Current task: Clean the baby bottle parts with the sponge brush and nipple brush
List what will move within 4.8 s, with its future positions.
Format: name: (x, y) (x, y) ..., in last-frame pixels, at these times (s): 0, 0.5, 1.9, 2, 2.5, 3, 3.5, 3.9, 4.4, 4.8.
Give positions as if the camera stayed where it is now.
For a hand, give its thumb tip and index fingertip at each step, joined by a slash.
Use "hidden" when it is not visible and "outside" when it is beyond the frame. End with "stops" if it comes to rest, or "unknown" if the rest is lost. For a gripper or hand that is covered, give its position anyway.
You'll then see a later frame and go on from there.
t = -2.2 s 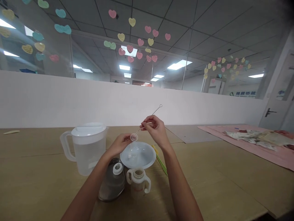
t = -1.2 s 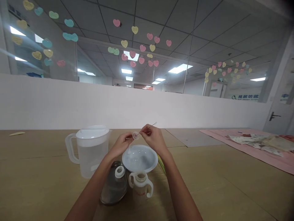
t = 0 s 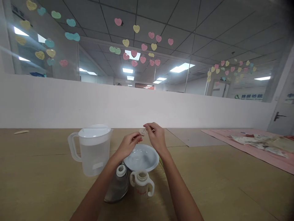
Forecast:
thin wire nipple brush: (145, 130) (163, 126) (146, 153) (145, 154) hidden hidden hidden hidden hidden hidden
silicone bottle nipple: (142, 132) (152, 133) (141, 141) (143, 142) (143, 140) hidden hidden hidden hidden hidden
white screw ring: (121, 171) (121, 171) (121, 171) (121, 171) (121, 171) (121, 171) (121, 171) (123, 169) (127, 157) (131, 147)
clear straw with disc top: hidden hidden hidden hidden (144, 155) (145, 151) (147, 148) (142, 151) (141, 157) (144, 172)
left hand: (141, 136)/(144, 138) (146, 139)/(150, 139) (138, 143)/(139, 144) (138, 144)/(140, 145) (143, 148)/(142, 152) (145, 176)/(145, 171) (136, 164)/(132, 166) (124, 166)/(121, 166) unknown
right hand: (148, 125)/(144, 127) (177, 118)/(172, 118) (156, 148)/(157, 147) (153, 148)/(154, 146) (143, 145)/(142, 144) (150, 164)/(149, 162) (147, 144)/(146, 145) (141, 152)/(140, 154) (145, 164)/(144, 163) (139, 153)/(136, 142)

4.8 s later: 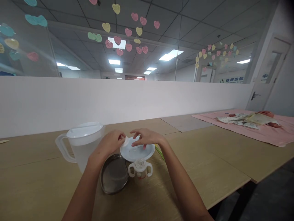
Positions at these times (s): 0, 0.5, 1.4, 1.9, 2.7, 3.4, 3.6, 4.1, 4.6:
silicone bottle nipple: hidden (132, 129) (138, 128) (146, 142) (143, 152) (140, 156) stops
white screw ring: (125, 141) (135, 130) (142, 129) (145, 149) (143, 159) (140, 163) stops
left hand: (123, 140)/(125, 140) (129, 127)/(131, 129) (134, 141)/(134, 132) (139, 158)/(137, 157) (136, 171)/(139, 160) (136, 176)/(136, 164) stops
right hand: (133, 146)/(130, 136) (132, 137)/(127, 128) (134, 134)/(140, 133) (143, 152)/(139, 149) (145, 157)/(138, 157) (141, 160)/(135, 161) (141, 158)/(135, 161) (139, 157)/(137, 164) (141, 161)/(136, 160)

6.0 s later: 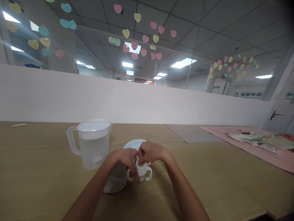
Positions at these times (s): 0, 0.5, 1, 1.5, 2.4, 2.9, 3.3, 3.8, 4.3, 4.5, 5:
clear bottle cap: hidden hidden (136, 151) (142, 140) (140, 159) (140, 158) (139, 158) (137, 164) (141, 160) stops
left hand: (137, 179)/(139, 167) (135, 176)/(138, 160) (128, 156)/(129, 148) (130, 163)/(132, 148) (137, 174)/(131, 166) (137, 174)/(135, 167) (134, 178)/(135, 169) (133, 183)/(137, 171) stops
right hand: (141, 165)/(143, 162) (140, 158)/(139, 155) (135, 157)/(134, 148) (145, 144)/(143, 136) (142, 168)/(138, 156) (140, 175)/(137, 156) (142, 174)/(137, 155) (139, 177)/(135, 158) (140, 171)/(138, 154) (140, 173)/(138, 156) (140, 172)/(138, 158)

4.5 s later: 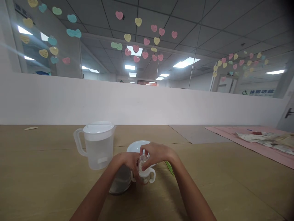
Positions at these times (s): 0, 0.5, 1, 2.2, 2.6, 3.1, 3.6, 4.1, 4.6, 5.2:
silicone bottle nipple: (143, 162) (143, 162) (143, 162) (143, 162) (143, 162) (144, 163) (144, 163) (150, 142) (154, 132) (156, 134)
white screw ring: (144, 171) (144, 171) (144, 171) (144, 171) (144, 171) (142, 172) (143, 168) (149, 146) (152, 135) (153, 136)
clear straw with disc top: hidden hidden hidden hidden hidden hidden hidden (146, 157) (147, 143) (146, 151)
clear bottle cap: (144, 160) (144, 160) (144, 161) (151, 148) (147, 153) hidden hidden hidden hidden hidden
left hand: (137, 182)/(144, 170) (137, 182)/(143, 171) (136, 182)/(142, 172) (136, 183)/(144, 170) (136, 183)/(144, 169) (136, 182)/(140, 170) (138, 180)/(142, 169) (146, 171)/(148, 154) (149, 138)/(150, 142) (147, 152)/(146, 154)
right hand: (144, 173)/(141, 157) (144, 173)/(142, 159) (141, 171)/(143, 161) (152, 154)/(150, 145) (147, 162)/(147, 159) (141, 174)/(141, 166) (144, 160)/(146, 161) (154, 139)/(150, 139) (156, 129)/(154, 128) (156, 130)/(154, 130)

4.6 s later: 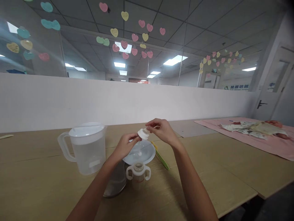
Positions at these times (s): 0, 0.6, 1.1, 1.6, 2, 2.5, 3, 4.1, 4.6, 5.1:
silicone bottle nipple: (146, 131) (148, 132) (140, 134) (143, 134) (145, 135) (147, 136) (151, 138) (145, 139) (146, 143) (148, 146)
white screw ring: (143, 134) (145, 134) (137, 137) (137, 133) (135, 135) (145, 139) (149, 141) (143, 141) (138, 144) (131, 149)
clear straw with disc top: (140, 142) (139, 150) hidden hidden hidden hidden (140, 155) hidden hidden hidden
left hand: (141, 137)/(143, 141) (140, 151)/(140, 153) (143, 139)/(141, 132) (143, 135)/(140, 129) (142, 137)/(140, 131) (137, 157)/(137, 160) (140, 159)/(137, 162) (136, 151)/(137, 152) (143, 147)/(142, 145) (134, 152)/(133, 148)
right hand: (148, 127)/(146, 126) (148, 128)/(147, 129) (138, 131)/(139, 132) (136, 131)/(138, 129) (137, 132)/(137, 132) (146, 137)/(145, 136) (150, 139)/(149, 137) (144, 140)/(144, 137) (141, 142)/(139, 142) (149, 149)/(147, 147)

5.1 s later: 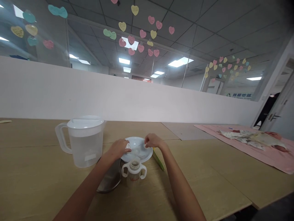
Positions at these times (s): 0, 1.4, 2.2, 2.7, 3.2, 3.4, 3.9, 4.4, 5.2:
silicone bottle nipple: (146, 145) (141, 153) (141, 153) (141, 153) (141, 153) (141, 153) (141, 153) hidden hidden
white screw ring: (128, 147) (134, 156) stops
clear straw with disc top: hidden hidden hidden hidden hidden hidden hidden (135, 127) (103, 176)
translucent plastic pitcher: (86, 141) (93, 135) (102, 127) (84, 140) (83, 143) stops
yellow sponge brush with green handle: (157, 159) (157, 157) (158, 157) (157, 154) (158, 145) (160, 140) (157, 137) (149, 141) (150, 143)
left hand: (132, 150)/(131, 146) (88, 118)/(85, 112) (112, 119)/(109, 108) (76, 116)/(62, 116) (80, 110)/(77, 106) (140, 140)/(142, 141) (139, 147)/(140, 148) (136, 129)/(137, 130) (117, 154)/(117, 155)
right hand: (146, 148)/(145, 146) (156, 149)/(156, 155) (156, 151)/(156, 155) (155, 153)/(156, 155) (160, 146)/(159, 149) (162, 143)/(160, 144) (159, 143)/(156, 142) (152, 147)/(149, 145) (155, 149)/(152, 145)

